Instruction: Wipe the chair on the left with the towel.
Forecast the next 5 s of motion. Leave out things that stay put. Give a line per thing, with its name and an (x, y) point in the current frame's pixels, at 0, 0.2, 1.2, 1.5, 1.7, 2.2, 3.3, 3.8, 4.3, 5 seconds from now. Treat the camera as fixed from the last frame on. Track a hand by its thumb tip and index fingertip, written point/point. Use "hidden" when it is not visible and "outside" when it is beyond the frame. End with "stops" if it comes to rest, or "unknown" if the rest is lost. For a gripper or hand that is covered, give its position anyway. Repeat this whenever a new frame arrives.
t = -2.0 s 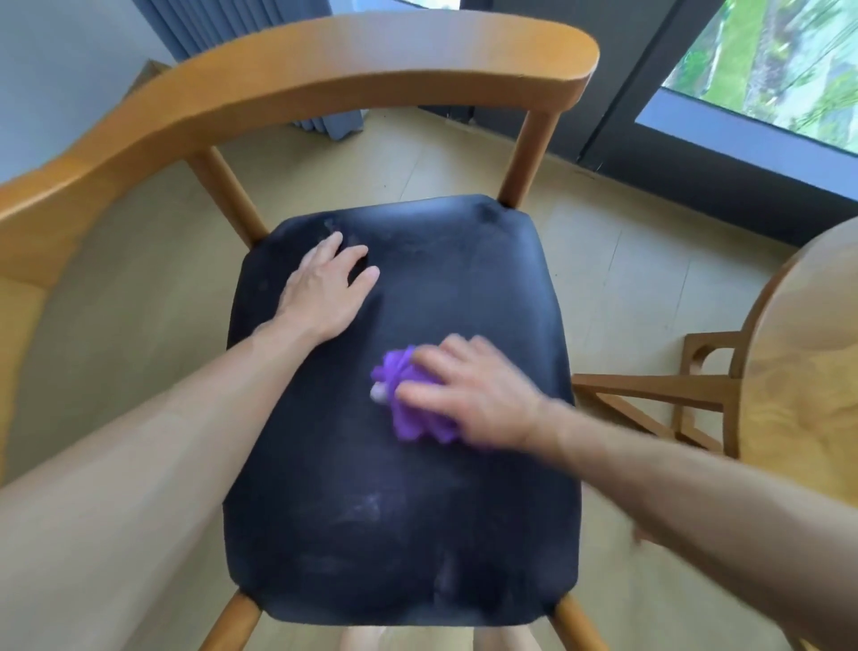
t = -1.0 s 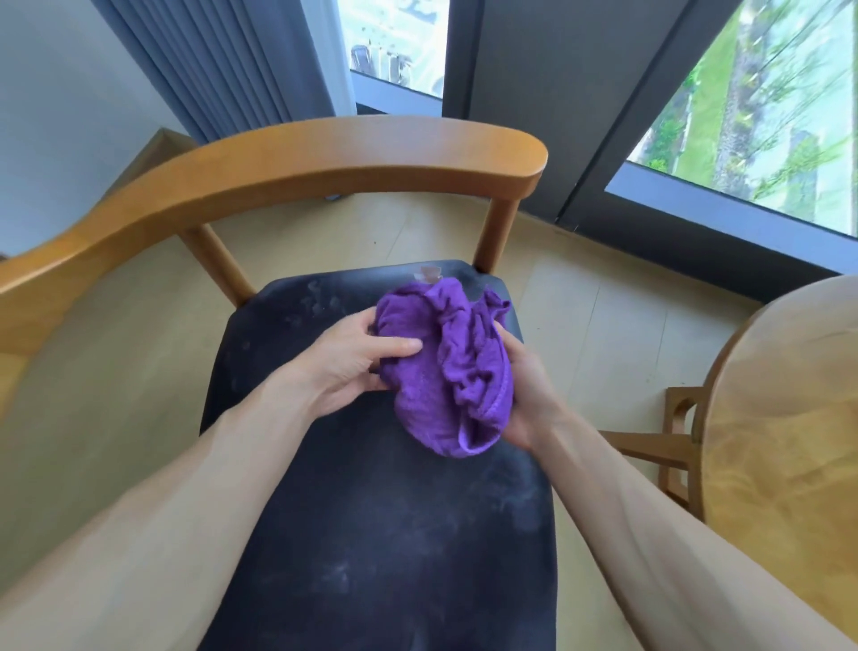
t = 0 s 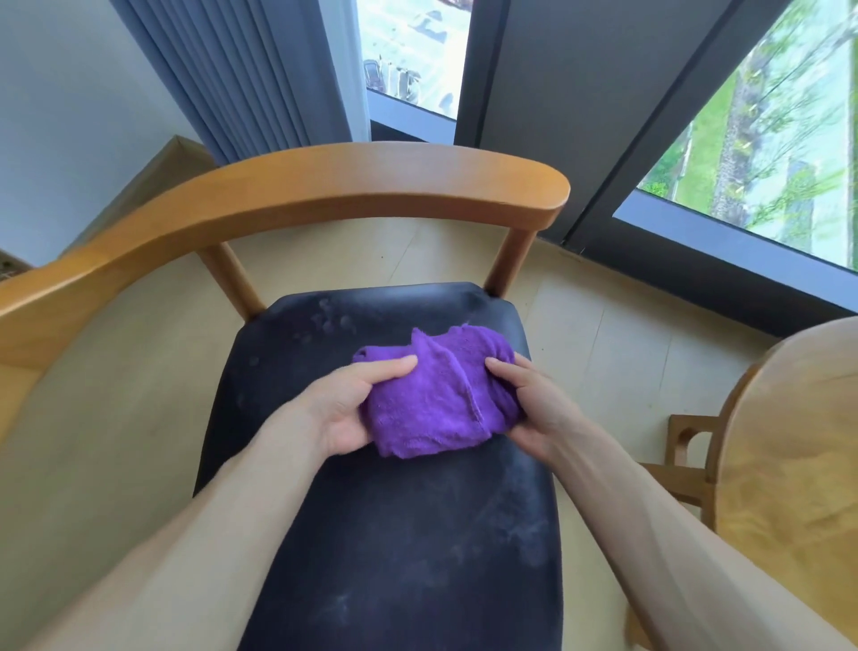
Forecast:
purple towel: (437, 392) (433, 336) (520, 253) (513, 259) (509, 264) (504, 269) (490, 269) (212, 293) (235, 267) (232, 280)
left hand: (423, 359)/(432, 362) (421, 317)/(423, 310) (521, 265)/(509, 219) (515, 265)/(512, 238) (499, 276)/(507, 239) (506, 281)/(505, 261) (477, 281)/(474, 245) (217, 317)/(175, 295) (234, 269)/(204, 246) (239, 303)/(226, 269)
right hand: (479, 363)/(467, 349) (494, 333)/(493, 320) (526, 278)/(529, 221) (518, 278)/(518, 240) (503, 291)/(511, 249) (505, 282)/(513, 247) (499, 309)/(510, 263) (256, 315)/(232, 257) (246, 281)/(224, 255) (255, 302)/(229, 270)

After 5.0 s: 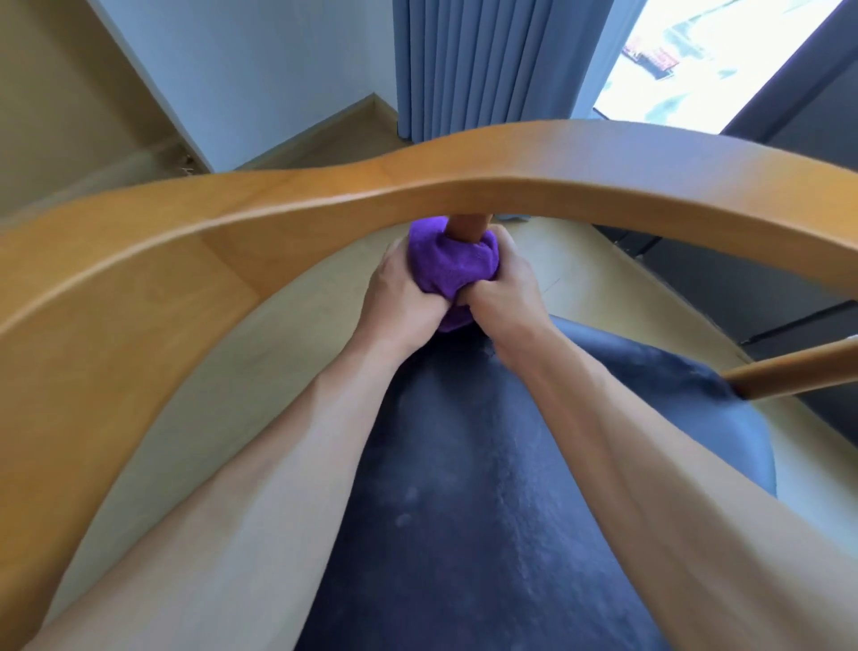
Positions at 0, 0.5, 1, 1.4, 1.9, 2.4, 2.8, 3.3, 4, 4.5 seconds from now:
purple towel: (450, 260) (463, 252) (459, 254) (445, 267) (499, 349) hidden hidden outside outside outside
left hand: (450, 289)/(443, 244) (466, 274)/(458, 230) (484, 265)/(481, 221) (460, 276)/(464, 259) (513, 379)/(514, 312) unknown
right hand: (465, 295)/(453, 247) (478, 276)/(462, 232) (476, 282)/(465, 238) (466, 300)/(453, 240) (509, 409)/(517, 295) unknown

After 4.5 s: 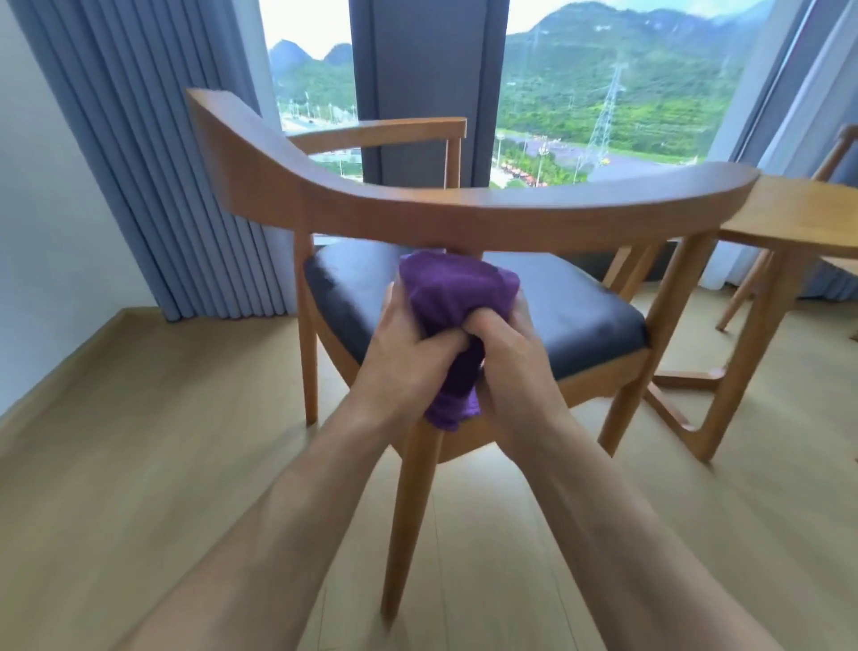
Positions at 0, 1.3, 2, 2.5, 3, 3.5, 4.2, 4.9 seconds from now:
purple towel: (454, 306) (447, 368) (711, 275) (703, 264) (707, 247) (708, 268) (725, 294) (733, 196)
left hand: (471, 329)/(456, 280) (465, 394)/(447, 350) (704, 299)/(688, 266) (731, 268)/(730, 252) (703, 265)/(711, 238) (721, 276)/(744, 258) (726, 303)/(728, 277) (767, 149)/(701, 183)
right hand: (451, 315)/(456, 276) (465, 382)/(472, 337) (722, 296)/(763, 261) (697, 268)/(693, 239) (715, 253)/(708, 218) (708, 273)/(704, 241) (723, 303)/(722, 275) (772, 155)/(747, 192)

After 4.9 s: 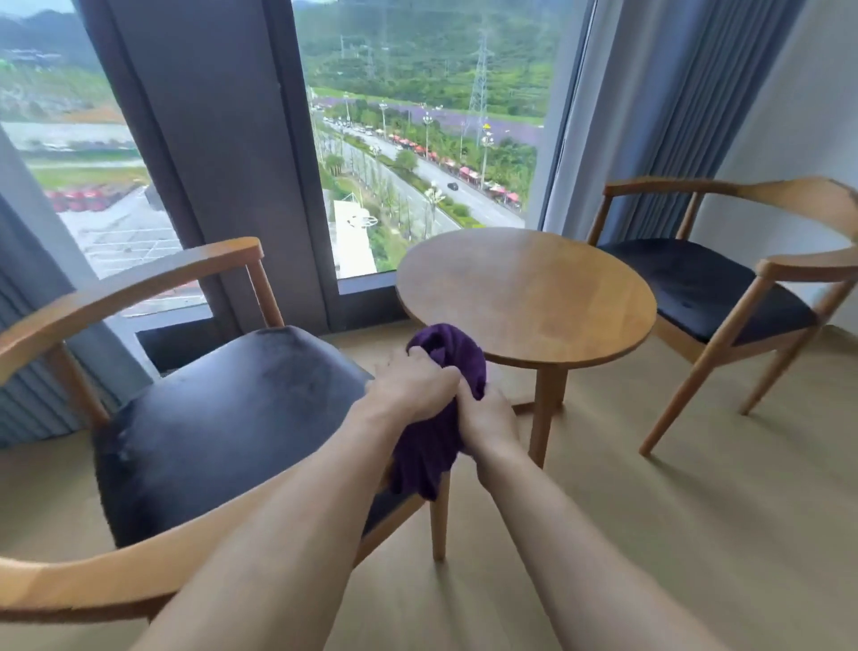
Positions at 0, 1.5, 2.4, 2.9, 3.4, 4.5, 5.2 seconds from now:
purple towel: (440, 396) (426, 419) (214, 558) (70, 589) outside outside outside
left hand: (450, 368)/(426, 369) (442, 370)/(418, 380) (231, 520)/(244, 517) (79, 575)/(128, 547) outside outside outside
right hand: (456, 371)/(458, 379) (453, 387)/(468, 421) (234, 557)/(257, 599) (43, 613)/(68, 646) outside outside outside

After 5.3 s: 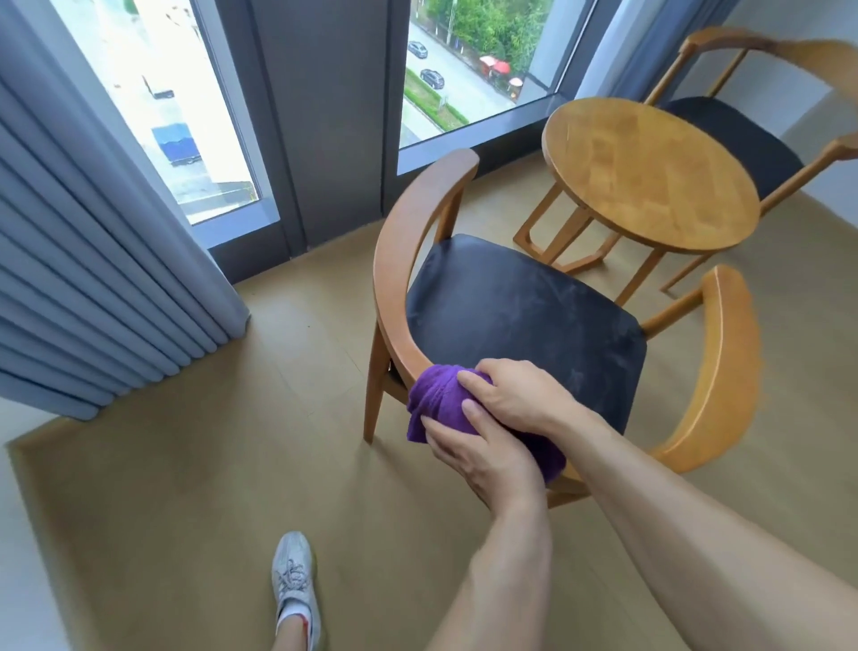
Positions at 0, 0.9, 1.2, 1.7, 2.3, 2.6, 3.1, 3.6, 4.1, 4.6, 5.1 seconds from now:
purple towel: (456, 405) (394, 270) (401, 247) (452, 176) (453, 177) (420, 213) (437, 190) (464, 167) (419, 215) (400, 274) (406, 336)
left hand: (460, 401)/(420, 413) (393, 263)/(368, 249) (397, 238)/(383, 236) (457, 157)/(443, 166) (454, 157)/(439, 168) (416, 202)/(401, 192) (438, 173)/(426, 179) (466, 148)/(452, 159) (419, 196)/(404, 197) (396, 260)/(376, 252) (395, 317)/(388, 319)
right hand: (461, 369)/(482, 397) (409, 253)/(421, 264) (414, 226)/(427, 241) (470, 160)/(476, 183) (467, 160)/(474, 187) (430, 201)/(432, 229) (449, 173)/(456, 198) (478, 152)/(483, 178) (432, 195)/(442, 218) (408, 258)/(413, 280) (403, 312)/(407, 334)

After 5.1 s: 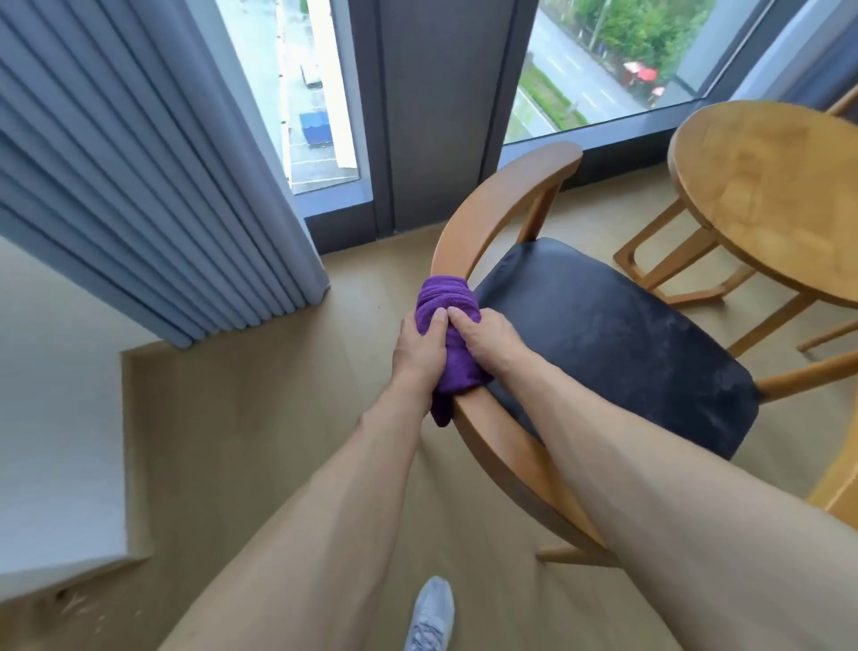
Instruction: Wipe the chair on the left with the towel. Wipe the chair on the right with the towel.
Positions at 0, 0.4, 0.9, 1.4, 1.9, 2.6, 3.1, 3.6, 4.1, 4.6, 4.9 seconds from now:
purple towel: (450, 333) (467, 388) (512, 451) (652, 553) (549, 474) (696, 557) (846, 527) outside outside outside outside
left hand: (441, 310)/(436, 311) (451, 362)/(454, 368) (504, 443)/(450, 435) (675, 571)/(577, 545) (547, 467)/(500, 443) (690, 567)/(630, 574) (851, 533)/(799, 564) outside outside outside outside
right hand: (451, 306)/(453, 331) (459, 354)/(471, 368) (511, 446)/(522, 453) (677, 571)/(634, 539) (504, 431)/(489, 430) (702, 556)/(700, 544) outside/(853, 482) outside outside outside outside

